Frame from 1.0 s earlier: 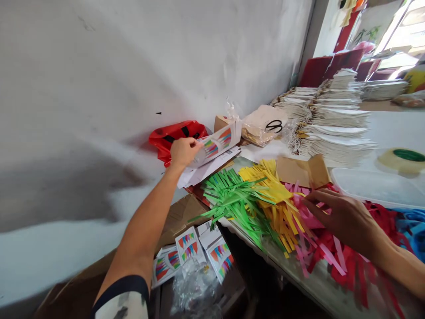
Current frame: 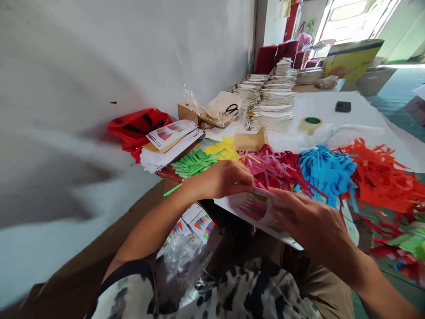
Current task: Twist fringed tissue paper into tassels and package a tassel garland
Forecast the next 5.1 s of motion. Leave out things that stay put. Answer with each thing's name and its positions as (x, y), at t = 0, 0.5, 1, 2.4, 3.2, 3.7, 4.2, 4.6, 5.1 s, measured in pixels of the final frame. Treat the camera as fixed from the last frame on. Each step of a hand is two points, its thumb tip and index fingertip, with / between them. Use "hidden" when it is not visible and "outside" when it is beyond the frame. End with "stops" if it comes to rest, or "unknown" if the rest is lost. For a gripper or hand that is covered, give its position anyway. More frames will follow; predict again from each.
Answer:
white printed tassel garland box: (259, 211) (289, 214) (310, 232) (336, 229) (323, 222) (327, 214) (337, 211) (339, 213) (335, 210)
left hand: (256, 191)/(251, 195) (240, 164)/(251, 161) (305, 191)/(299, 183) (357, 218)/(340, 213) (329, 195)/(316, 190) (329, 184)/(318, 181) (346, 197)/(330, 190) (330, 179)/(317, 171) (322, 204)/(311, 180)
right hand: (278, 208)/(272, 193) (319, 221)/(312, 218) (365, 211)/(333, 207) (377, 224)/(381, 232) (407, 220)/(393, 206) (417, 226)/(410, 211) (372, 211)/(374, 203) (387, 210)/(384, 189) (365, 212)/(407, 191)

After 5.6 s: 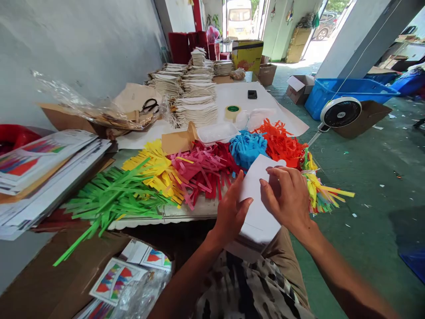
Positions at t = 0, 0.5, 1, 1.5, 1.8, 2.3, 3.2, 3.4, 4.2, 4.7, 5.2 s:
white printed tassel garland box: (258, 209) (261, 226) (253, 221) (254, 220) (257, 237) (248, 222) (249, 220) (249, 220) (241, 217) (247, 221) (250, 222)
left hand: (251, 198)/(242, 172) (262, 212)/(245, 178) (241, 205)/(235, 184) (243, 213)/(227, 190) (245, 212)/(237, 195) (227, 209)/(230, 208) (224, 205)/(228, 206) (223, 204)/(224, 195) (210, 201)/(219, 209) (214, 203)/(210, 196) (217, 203)/(212, 198)
right hand: (264, 182)/(266, 173) (258, 185)/(263, 186) (249, 173)/(252, 171) (238, 175)/(237, 167) (231, 176)/(228, 171) (257, 187)/(250, 180) (264, 196)/(262, 190) (267, 197)/(263, 196) unknown

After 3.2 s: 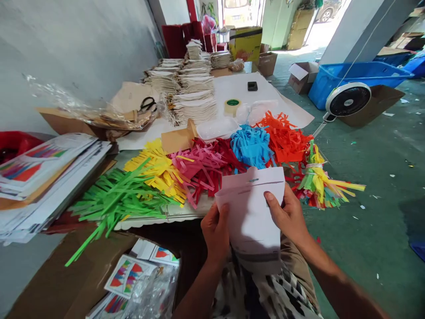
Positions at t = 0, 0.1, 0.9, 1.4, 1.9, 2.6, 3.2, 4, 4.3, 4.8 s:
white printed tassel garland box: (254, 218) (253, 218) (245, 215) (251, 219) (254, 220) (256, 220) (255, 219) (257, 225) (259, 229) (268, 223)
left hand: (227, 204)/(231, 204) (226, 202)/(226, 193) (213, 199)/(222, 208) (217, 201)/(212, 194) (219, 202)/(215, 196) (224, 199)/(221, 206) (221, 201)/(219, 210) (228, 198)/(224, 196) (231, 202)/(229, 198) (244, 204)/(238, 203)

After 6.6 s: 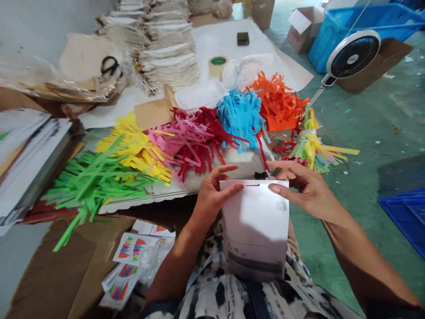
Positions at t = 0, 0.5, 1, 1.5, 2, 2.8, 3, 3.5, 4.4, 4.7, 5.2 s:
left hand: (245, 185)/(236, 181) (245, 174)/(248, 188) (263, 210)/(259, 196) (261, 199)/(256, 191) (241, 180)/(249, 199) (258, 207)/(256, 194) (256, 205)/(255, 194) (252, 208)/(253, 197) (252, 208)/(252, 197) (251, 207)/(250, 198) (239, 182)/(239, 188)
right hand: (271, 189)/(268, 178) (261, 196)/(258, 178) (264, 196)/(256, 191) (261, 197)/(250, 180) (262, 195)/(248, 177) (261, 190)/(246, 176) (259, 189)/(245, 175) (257, 191)/(246, 174) (255, 195)/(245, 177) (257, 194)/(243, 177) (258, 187)/(248, 177)

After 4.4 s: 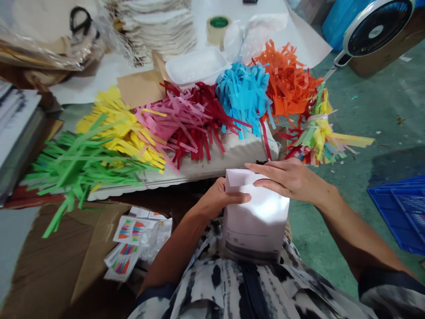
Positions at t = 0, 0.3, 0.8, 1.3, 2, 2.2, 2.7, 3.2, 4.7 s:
white printed tassel garland box: (256, 215) (254, 214) (252, 214) (226, 206) (212, 156) (212, 161) (178, 165) (228, 152) hidden
tan sticker backing sheet: (143, 85) (143, 85) (143, 85) (143, 85) (143, 85) (138, 86) (107, 32) outside (312, 201)
left hand: (252, 199)/(252, 187) (251, 198)/(249, 188) (239, 171)/(239, 177) (198, 163)/(211, 161) (186, 106)/(182, 116) (187, 113)/(186, 116) (143, 89)/(153, 96) (194, 70)/(202, 80) (330, 82)/(321, 99)
right hand: (257, 186)/(247, 166) (258, 184)/(244, 166) (261, 177)/(249, 166) (243, 163)/(237, 158) (164, 68)/(173, 68) (150, 77)/(155, 69) outside outside (380, 82)/(372, 73)

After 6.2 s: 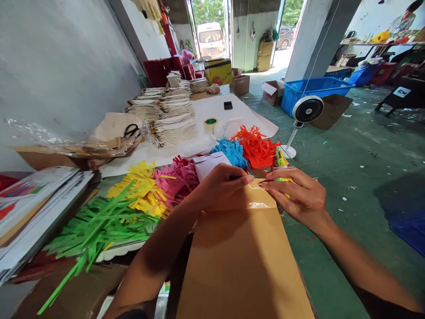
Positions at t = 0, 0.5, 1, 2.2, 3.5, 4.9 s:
white printed tassel garland box: (210, 165) (210, 165) (216, 184) (216, 176) (220, 180) (214, 168)
tan sticker backing sheet: (242, 254) (157, 201) (165, 191) stops
small clear sticker: (256, 184) (248, 170) (220, 165) (220, 144) hidden hidden
left hand: (256, 179)/(244, 192) (172, 160)/(177, 164) (206, 156)/(200, 158) (209, 146)/(214, 146) (204, 145)/(207, 144) (208, 194)/(209, 190)
right hand: (269, 188)/(262, 188) (251, 165)/(254, 164) (220, 166)/(223, 164) (222, 148)/(224, 150) (228, 150)/(229, 141) (236, 184)/(236, 179)

